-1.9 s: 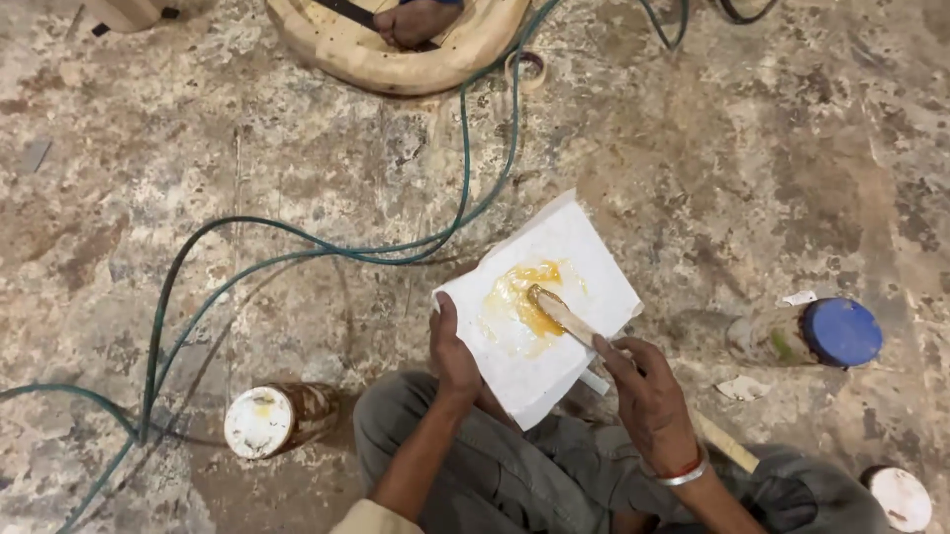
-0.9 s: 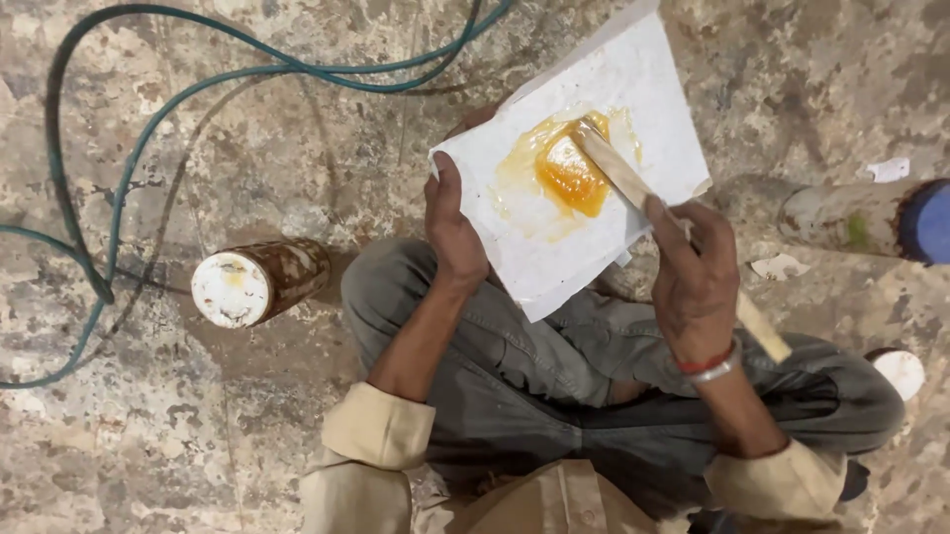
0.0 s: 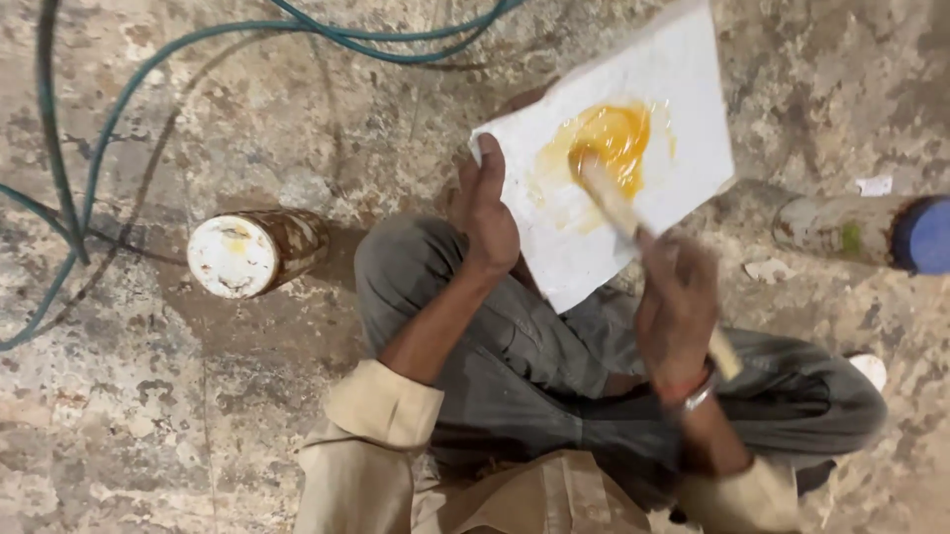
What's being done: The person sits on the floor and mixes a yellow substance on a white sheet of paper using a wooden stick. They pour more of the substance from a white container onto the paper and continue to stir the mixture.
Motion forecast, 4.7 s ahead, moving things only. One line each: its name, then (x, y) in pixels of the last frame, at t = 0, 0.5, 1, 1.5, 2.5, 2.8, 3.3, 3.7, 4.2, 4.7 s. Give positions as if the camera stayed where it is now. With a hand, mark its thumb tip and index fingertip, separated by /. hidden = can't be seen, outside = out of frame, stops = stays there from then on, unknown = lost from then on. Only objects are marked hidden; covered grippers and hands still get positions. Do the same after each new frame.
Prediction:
white paper sheet: (606, 156) (602, 164) (589, 162) (590, 163) (583, 164) (587, 167) (593, 162) (598, 162) (604, 163) (594, 170)
flat wooden stick: (655, 261) (672, 275) (650, 242) (651, 231) (604, 261) (641, 237) (623, 262) (668, 265) (652, 264) (669, 265)
right hand: (652, 268)/(639, 241) (659, 260)/(655, 229) (662, 258)/(650, 221) (653, 244)/(650, 208) (605, 267)/(596, 229) (637, 255)/(633, 220) (628, 283)/(612, 243) (673, 271)/(653, 224) (661, 275)/(639, 236) (665, 272)/(650, 227)

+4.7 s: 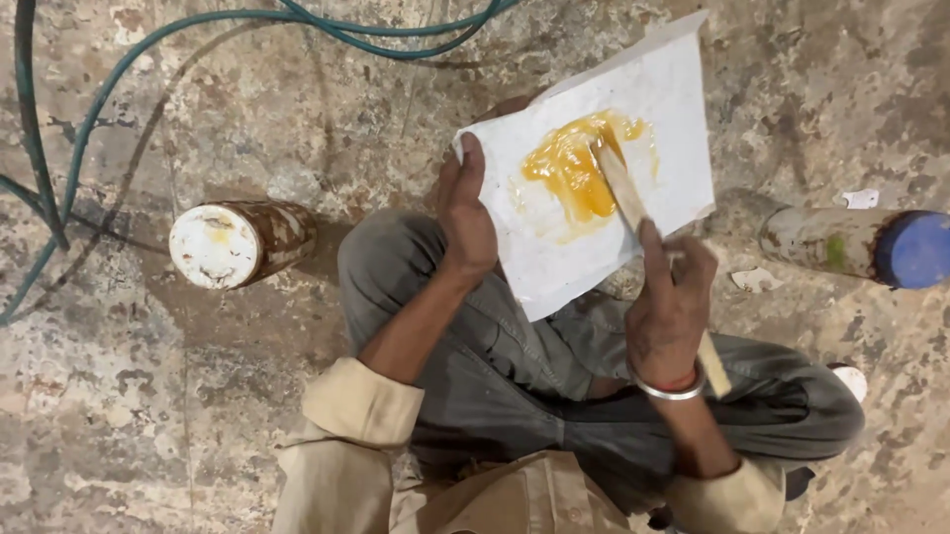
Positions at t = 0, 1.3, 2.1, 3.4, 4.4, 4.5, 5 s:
white paper sheet: (588, 166) (580, 158) (592, 169) (589, 169) (572, 162) stops
flat wooden stick: (662, 263) (634, 242) (683, 239) (657, 256) (603, 253) (607, 249) (638, 236)
left hand: (467, 136)/(516, 115) (465, 142)/(506, 111) (465, 143)/(512, 116) (481, 140)/(523, 111) (457, 152)/(497, 112) stops
right hand: (658, 269)/(643, 224) (637, 263)/(631, 219) (694, 252)/(686, 214) (644, 265)/(638, 234) (602, 256)/(592, 226) (606, 252)/(596, 224) (632, 245)/(638, 217)

